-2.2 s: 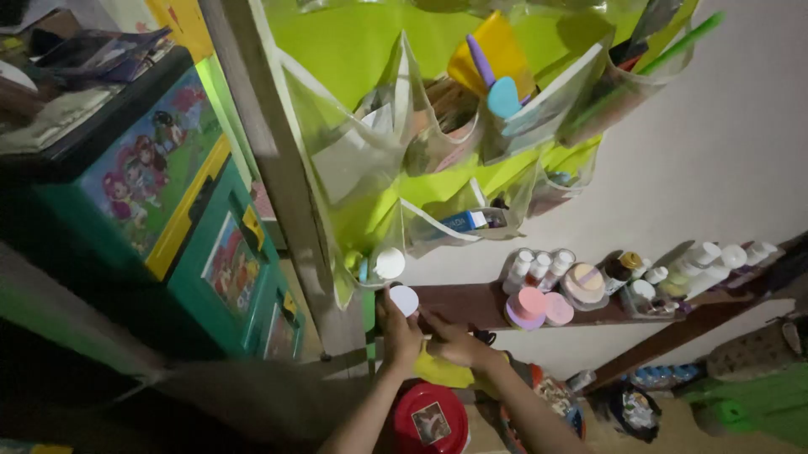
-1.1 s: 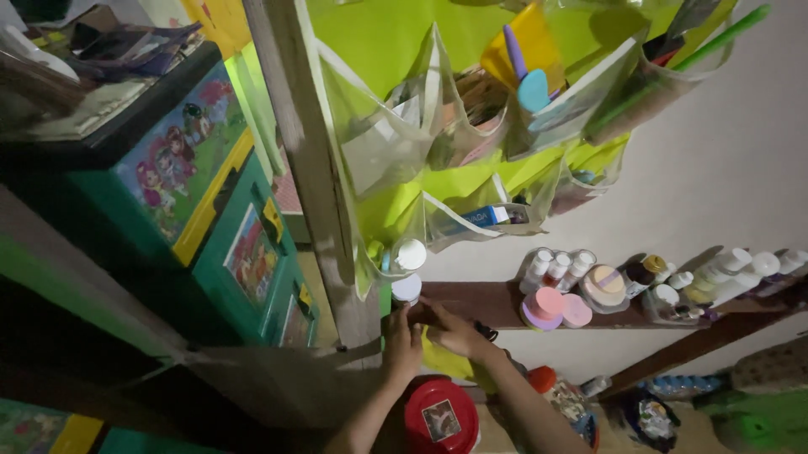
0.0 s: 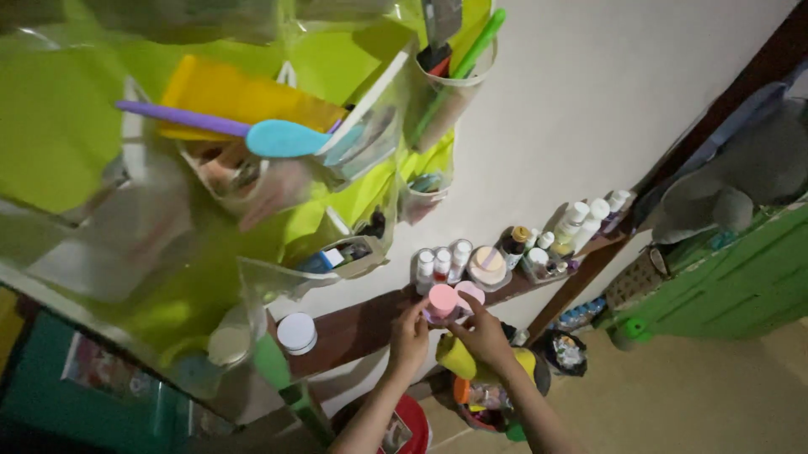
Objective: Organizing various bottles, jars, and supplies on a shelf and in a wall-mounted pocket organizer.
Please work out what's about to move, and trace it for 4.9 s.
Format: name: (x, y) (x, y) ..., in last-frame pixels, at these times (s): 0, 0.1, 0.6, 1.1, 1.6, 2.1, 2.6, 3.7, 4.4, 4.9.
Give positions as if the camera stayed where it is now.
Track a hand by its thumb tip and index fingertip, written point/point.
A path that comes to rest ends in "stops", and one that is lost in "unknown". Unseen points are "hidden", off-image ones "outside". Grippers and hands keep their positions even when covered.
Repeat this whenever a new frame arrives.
coral pink-lidded jar: (442, 300) (442, 300) (427, 304) (344, 323) (297, 340) (292, 344) (287, 332) stops
purple-lidded jar: (436, 315) (436, 315) (436, 315) (436, 315) (436, 315) (436, 315) (436, 315) (435, 311) (361, 322) (334, 328)
yellow and gray cloth: (465, 358) (464, 356) (450, 356) (380, 376) (338, 375) (337, 373) (352, 381) (409, 380) (289, 447) (310, 418)
left hand: (421, 323)/(429, 300) (425, 318)/(431, 298) (409, 327)/(410, 305) (329, 345)/(331, 328) (286, 374)/(287, 345) (285, 375)/(286, 347) (327, 377)/(326, 358) (416, 353)/(389, 315) (334, 377)/(331, 361) (332, 374)/(328, 362)
right hand: (452, 328)/(460, 295) (445, 326)/(454, 293) (426, 322)/(441, 300) (348, 346)/(352, 330) (299, 352)/(314, 343) (298, 351)/(308, 340) (341, 334)/(336, 330) (432, 332)/(444, 292) (361, 347)/(361, 305) (335, 354)/(332, 316)

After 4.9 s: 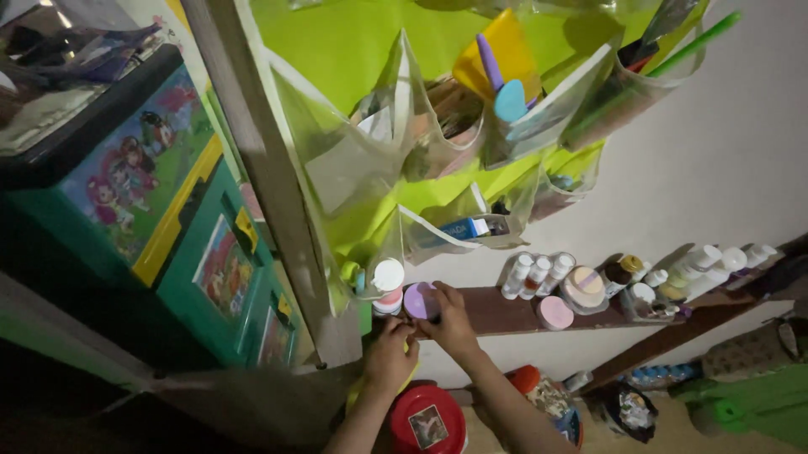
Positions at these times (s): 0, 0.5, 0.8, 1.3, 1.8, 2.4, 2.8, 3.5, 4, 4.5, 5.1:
pale pink-lidded jar: (554, 313) (554, 313) (554, 313) (548, 312) (550, 310) (457, 296) (424, 293) (416, 293) stops
yellow and gray cloth: (385, 376) (384, 373) (379, 380) (378, 370) (388, 363) (383, 369) (383, 372) (381, 372) (454, 381) (536, 374) (594, 350)
left hand: (413, 343)/(411, 331) (412, 342)/(409, 331) (415, 351)/(413, 329) (410, 346)/(412, 328) (412, 347)/(413, 329) (412, 346)/(411, 330) (411, 347)/(410, 328) (408, 345)/(407, 329) (465, 346)/(465, 324) (517, 302)/(519, 298) (541, 282)/(524, 261)
right hand: (419, 325)/(426, 289) (417, 328)/(426, 296) (460, 317)/(466, 299) (536, 320)/(562, 311) (541, 318)/(569, 314) (451, 312)/(472, 286) (422, 316)/(434, 281) (410, 309)/(424, 286) (475, 345)/(465, 337) (532, 364)/(538, 333) (592, 334)/(594, 311)

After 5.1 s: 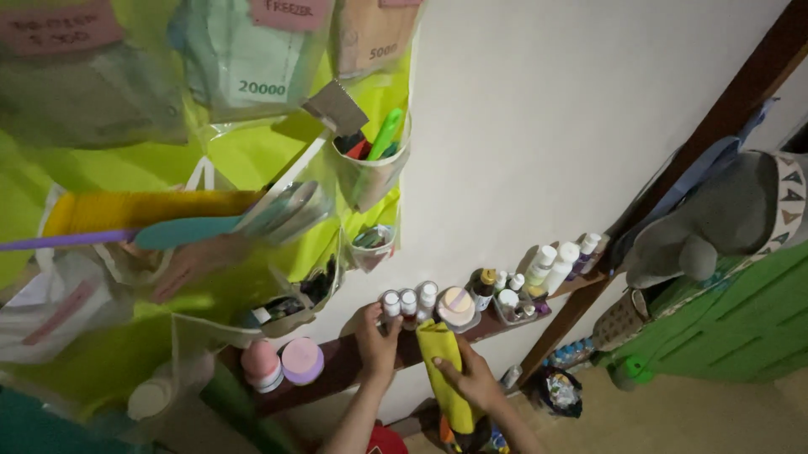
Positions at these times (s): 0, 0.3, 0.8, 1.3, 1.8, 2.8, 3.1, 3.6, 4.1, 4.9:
clear pump bottle with white cap: (390, 309) (392, 308) (400, 335) (435, 383) (479, 410) (521, 394) (522, 374) (533, 411) (522, 403) (523, 390)
yellow and gray cloth: (447, 376) (452, 375) (457, 368) (458, 382) (520, 442) (551, 442) (530, 448) (562, 435) (556, 434) (546, 437)
left hand: (401, 321)/(381, 306) (401, 319)/(384, 306) (404, 350)/(391, 333) (425, 405)/(433, 375) (470, 439)/(483, 408) (529, 412)/(528, 396) (529, 388)/(528, 374) (546, 407)/(547, 401) (523, 395)/(532, 394) (532, 409)/(529, 398)
right hand: (439, 362)/(445, 337) (444, 364)/(456, 338) (454, 347)/(472, 312) (457, 406)/(458, 370) (515, 433)/(514, 400) (580, 414)/(586, 388) (536, 430)/(550, 402) (568, 412)/(581, 386) (559, 410)/(567, 379) (550, 429)/(563, 397)

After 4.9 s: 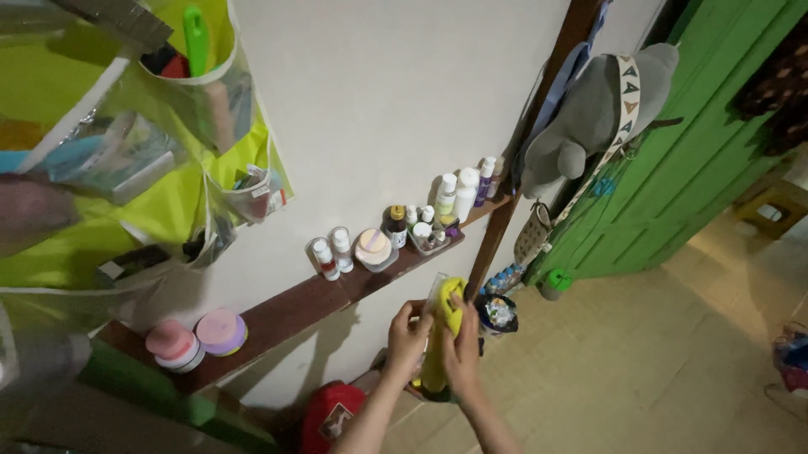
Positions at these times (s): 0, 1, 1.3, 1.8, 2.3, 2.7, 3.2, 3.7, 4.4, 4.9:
clear pump bottle with white cap: (431, 306) (389, 293) (393, 296) (406, 294) (323, 299) (249, 307) hidden hidden hidden hidden
yellow and gray cloth: (442, 335) (435, 363) (430, 354) (425, 389) (375, 372) (306, 375) (275, 364) (283, 363) (331, 327) (337, 320)
left hand: (430, 316)/(429, 308) (379, 294)/(394, 296) (385, 300)/(401, 306) (399, 301)/(406, 295) (328, 313)/(317, 299) (251, 311)/(228, 301) (233, 311)/(210, 308) (239, 309)/(212, 320) (309, 257)/(290, 236) (308, 267)/(296, 246)
right hand: (445, 329)/(452, 298) (427, 343)/(442, 316) (428, 355)/(432, 323) (421, 340)/(424, 334) (365, 342)/(373, 308) (283, 355)/(276, 314) (245, 345)/(243, 316) (243, 342)/(246, 316) (318, 297)/(324, 261) (330, 298)/(327, 258)

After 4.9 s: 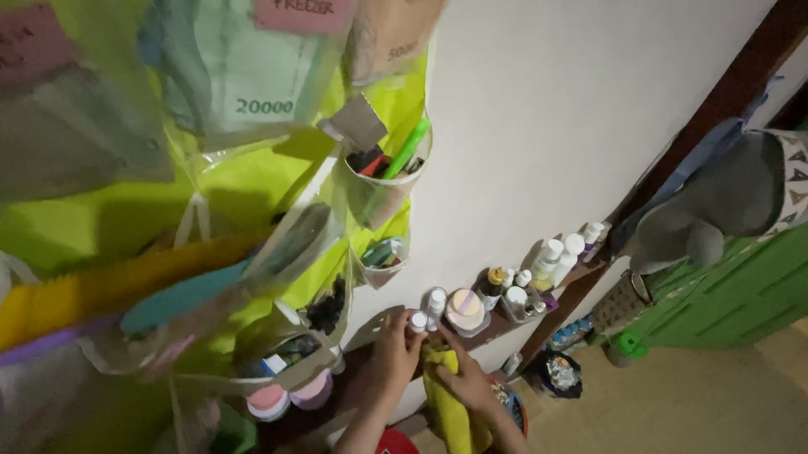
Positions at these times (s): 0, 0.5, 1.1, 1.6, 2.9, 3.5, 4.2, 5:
white-capped pump bottle of red serum: (417, 325) (472, 382) (542, 425) (531, 420) (551, 429) (530, 404) (538, 410) (550, 446)
yellow and gray cloth: (449, 400) (521, 423) outside outside outside outside outside outside
left hand: (423, 337)/(413, 312) (471, 403)/(487, 376) outside/(572, 425) outside/(549, 421) (569, 436)/(564, 411) (554, 424)/(543, 396) (536, 408)/(549, 409) (568, 451)/(562, 426)
right hand: (444, 374)/(440, 326) (525, 413)/(533, 376) outside/(605, 442) outside outside/(584, 426) outside/(580, 436) outside/(558, 451) (587, 436)/(595, 408)

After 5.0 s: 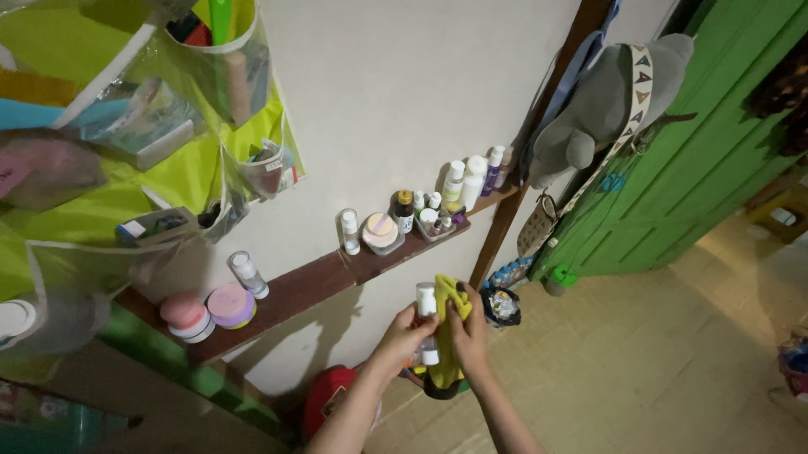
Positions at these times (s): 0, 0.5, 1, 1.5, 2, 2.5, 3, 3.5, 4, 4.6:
white-capped pump bottle of red serum: (428, 325) (401, 300) (407, 300) (395, 309) (270, 287) (225, 290) (231, 282) (222, 273) stops
yellow and gray cloth: (447, 332) (438, 363) (433, 365) (441, 366) (325, 352) (268, 352) (270, 341) (280, 329) (332, 291) (338, 280)
left hand: (433, 319)/(434, 305) (387, 291)/(397, 289) (406, 294)/(404, 288) (394, 304)/(394, 295) (284, 293)/(270, 289) (239, 300)/(207, 278) (245, 293)/(206, 271) (252, 280)/(227, 268) (313, 242)/(302, 218) (332, 230)/(323, 208)
right hand: (451, 306)/(460, 284) (443, 339)/(455, 314) (445, 333)/(454, 313) (444, 315)/(438, 303) (306, 327)/(303, 319) (240, 328)/(238, 318) (248, 318)/(248, 309) (266, 307)/(263, 296) (325, 257)/(340, 233) (341, 240)/(338, 226)

